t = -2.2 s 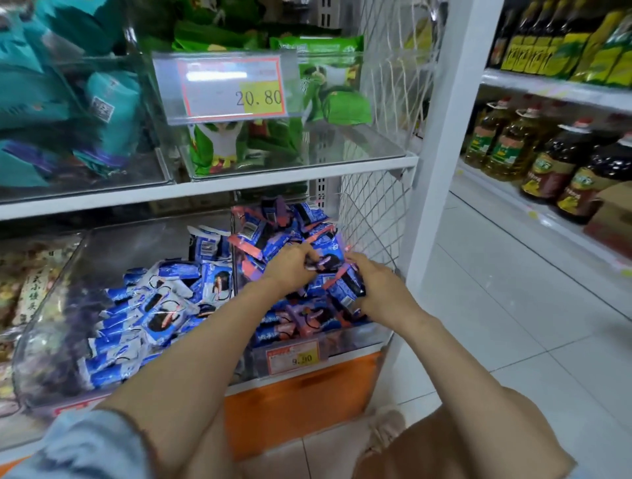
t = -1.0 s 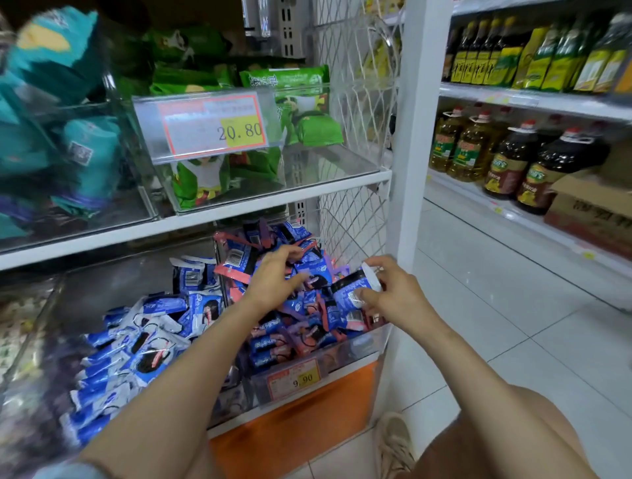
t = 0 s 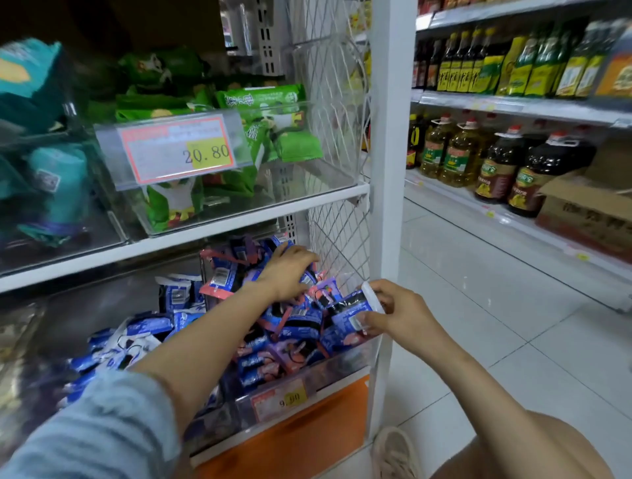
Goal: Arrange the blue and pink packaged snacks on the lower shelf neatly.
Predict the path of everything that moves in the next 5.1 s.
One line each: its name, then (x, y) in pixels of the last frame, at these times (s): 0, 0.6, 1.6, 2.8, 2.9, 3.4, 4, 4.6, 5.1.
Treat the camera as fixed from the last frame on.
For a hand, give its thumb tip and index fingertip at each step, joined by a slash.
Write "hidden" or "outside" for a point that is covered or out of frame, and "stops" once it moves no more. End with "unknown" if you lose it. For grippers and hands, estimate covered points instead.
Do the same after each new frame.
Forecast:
blue snack packet with white ends: (355, 308) (338, 296) (184, 300) (157, 324) stops
blue snack packet with white ends: (307, 276) (310, 258) (166, 286) hidden hidden hidden hidden hidden hidden
blue snack packet with pink ends: hidden hidden (272, 317) (274, 311) (275, 311) (324, 297) (348, 323) stops
blue snack packet with pink ends: (221, 276) (221, 276) (221, 276) (234, 281) (236, 281) (249, 289) (292, 328) stops
left hand: (308, 284)/(319, 256) (316, 268)/(307, 247) (190, 305)/(155, 286) (247, 293)/(221, 262) (246, 291)/(224, 262) (242, 289)/(242, 270) (255, 305)/(280, 298) (260, 303)/(256, 271) (257, 305)/(252, 296)
right hand: (361, 319)/(358, 296) (343, 304)/(343, 283) (297, 292)/(298, 283) (268, 331)/(270, 294) (270, 328)/(274, 290) (327, 310)/(315, 283) (338, 295)/(324, 279) (336, 297)/(322, 289) (331, 301)/(319, 296)

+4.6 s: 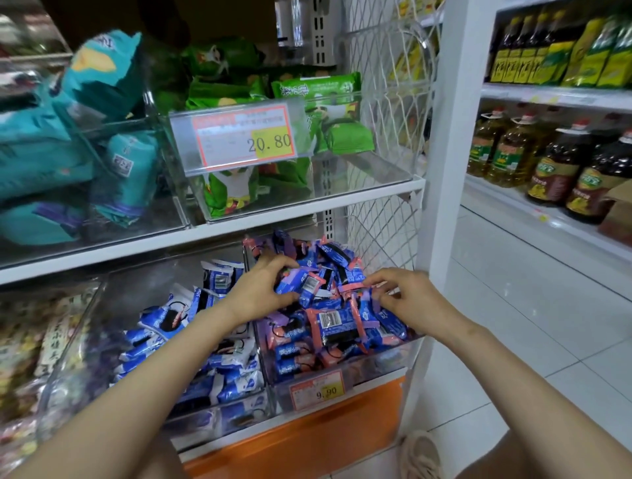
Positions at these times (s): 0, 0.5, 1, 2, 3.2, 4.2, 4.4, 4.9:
blue snack packet with pink ends: (299, 283) (305, 290) (318, 283) hidden hidden hidden hidden hidden
blue snack packet with pink ends: hidden hidden hidden hidden (342, 291) (355, 299) stops
blue snack packet with pink ends: hidden hidden hidden hidden hidden (325, 275) (313, 273) (291, 275)
left hand: (299, 295)/(297, 263) (297, 296)/(293, 287) (319, 292)/(301, 260) (333, 281)/(331, 270) (324, 293)/(321, 281) (316, 283)/(326, 255) (303, 284)/(311, 256) (276, 284)/(294, 260)
right hand: (377, 295)/(363, 286) (373, 300)/(360, 293) (376, 296)/(360, 288) (358, 309)/(349, 301) (354, 298)/(353, 284) (378, 285)/(358, 288) (377, 281)/(359, 282) (383, 282)/(365, 284)

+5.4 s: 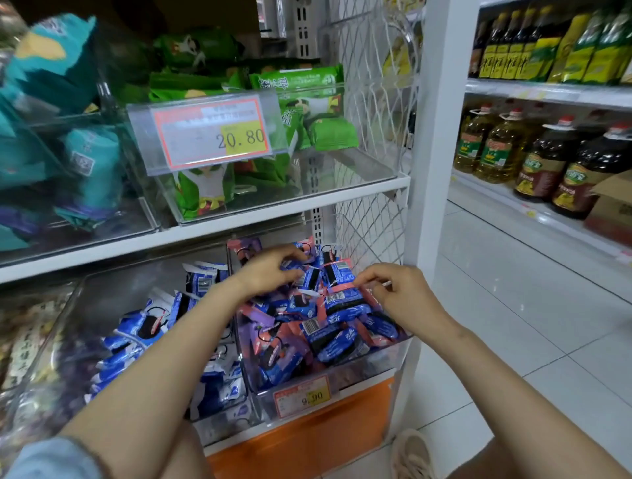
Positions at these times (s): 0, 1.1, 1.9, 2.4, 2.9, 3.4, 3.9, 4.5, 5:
blue snack packet with white ends: (309, 279) (324, 268) (350, 287) (351, 288) (351, 286) (323, 278) (248, 292) (200, 301) (197, 338)
blue snack packet with white ends: hidden hidden (329, 250) (326, 255) (325, 237) (222, 258) (156, 299) hidden hidden
left hand: (301, 271)/(306, 257) (317, 285)/(311, 254) (334, 255)/(327, 238) (326, 266)/(330, 236) (333, 241)/(319, 216) (225, 251)/(213, 240) (173, 295)/(158, 283) (190, 282)/(188, 270) (264, 300)/(254, 254)
right hand: (373, 283)/(353, 285) (356, 277)/(341, 270) (354, 285)/(356, 262) (357, 284)/(361, 261) (355, 285)/(358, 261) (331, 277)/(322, 250) (261, 285)/(257, 260) (234, 276)/(238, 271) (310, 257)/(305, 250)

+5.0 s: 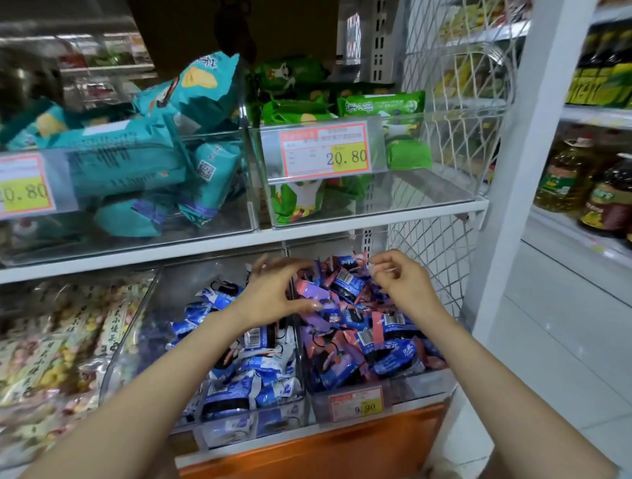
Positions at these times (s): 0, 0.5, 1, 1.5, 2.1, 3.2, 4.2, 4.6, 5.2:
left hand: (329, 305)/(316, 261) (328, 300)/(329, 279) (342, 265)/(331, 246) (335, 267)/(329, 261) (307, 293)/(309, 285) (310, 311)/(311, 306) (310, 344)/(315, 325) (251, 383)/(258, 368) (204, 323)/(205, 293)
right hand: (370, 270)/(367, 263) (409, 291)/(401, 287) (407, 289)/(399, 286) (398, 290)/(392, 286) (374, 352)/(353, 306) (354, 344)/(335, 320) (363, 319)/(352, 300) (322, 308)/(311, 293) (241, 324)/(233, 290)

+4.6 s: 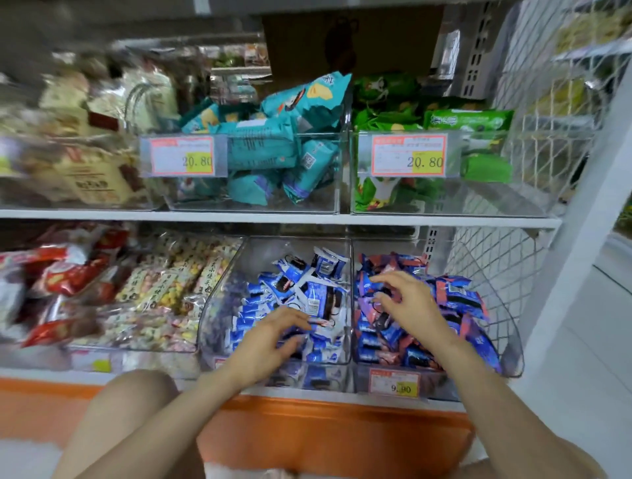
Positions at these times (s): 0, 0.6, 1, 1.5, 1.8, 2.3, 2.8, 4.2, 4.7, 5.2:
blue snack packet with white ends: hidden hidden hidden (299, 302) (299, 302) (298, 298) (310, 281) (329, 297) stops
blue snack packet with white ends: hidden (286, 270) (284, 274) (269, 279) (264, 296) (266, 294) (269, 284) (277, 260) (270, 264) (270, 264)
left hand: (307, 337)/(314, 329) (275, 286)/(279, 263) (282, 288)/(290, 259) (269, 292)/(276, 265) (263, 310)/(276, 286) (270, 307)/(279, 291) (276, 296)/(282, 290) (259, 253)/(265, 249) (258, 247)/(263, 250) (273, 268)/(277, 259)
right hand: (375, 294)/(368, 279) (305, 293)/(302, 264) (305, 312)/(300, 286) (310, 310)/(312, 309) (316, 278)/(311, 272) (289, 316)/(290, 294) (301, 277)/(307, 268) (323, 263)/(319, 256) (326, 267)/(321, 264) (323, 268)/(319, 267)

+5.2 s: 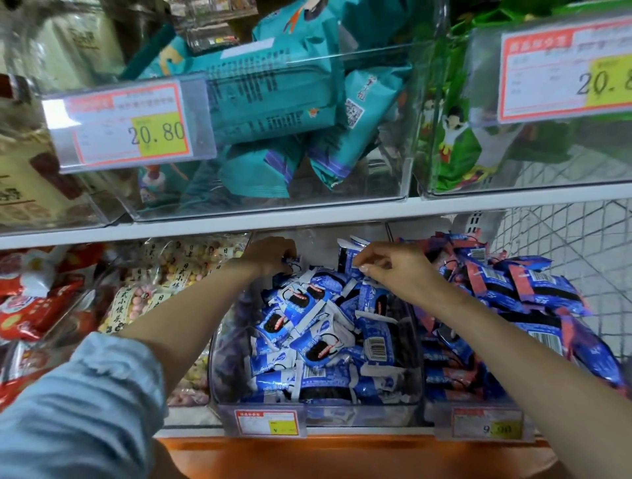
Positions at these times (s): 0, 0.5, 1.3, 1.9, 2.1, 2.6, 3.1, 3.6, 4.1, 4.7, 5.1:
blue snack packet with white ends: hidden (326, 283) (321, 284) (326, 286) (328, 291) (328, 276) (335, 270) (354, 260) stops
left hand: (291, 266)/(294, 254) (313, 298)/(305, 277) (322, 304)/(301, 270) (326, 311)/(305, 281) (323, 311)/(308, 284) (313, 274)/(310, 275) (314, 270)/(310, 255) (307, 271)/(292, 244) (293, 272)/(270, 265) (279, 283)/(281, 260) (304, 281)/(298, 263)
right hand: (361, 265)/(355, 264) (349, 269)/(343, 264) (337, 294)/(316, 270) (337, 291)/(327, 292) (342, 294)/(337, 291) (338, 278)/(332, 265) (333, 255)/(336, 257) (354, 247)/(347, 235) (356, 259)/(346, 243) (355, 253)/(348, 237) (353, 254)/(346, 236)

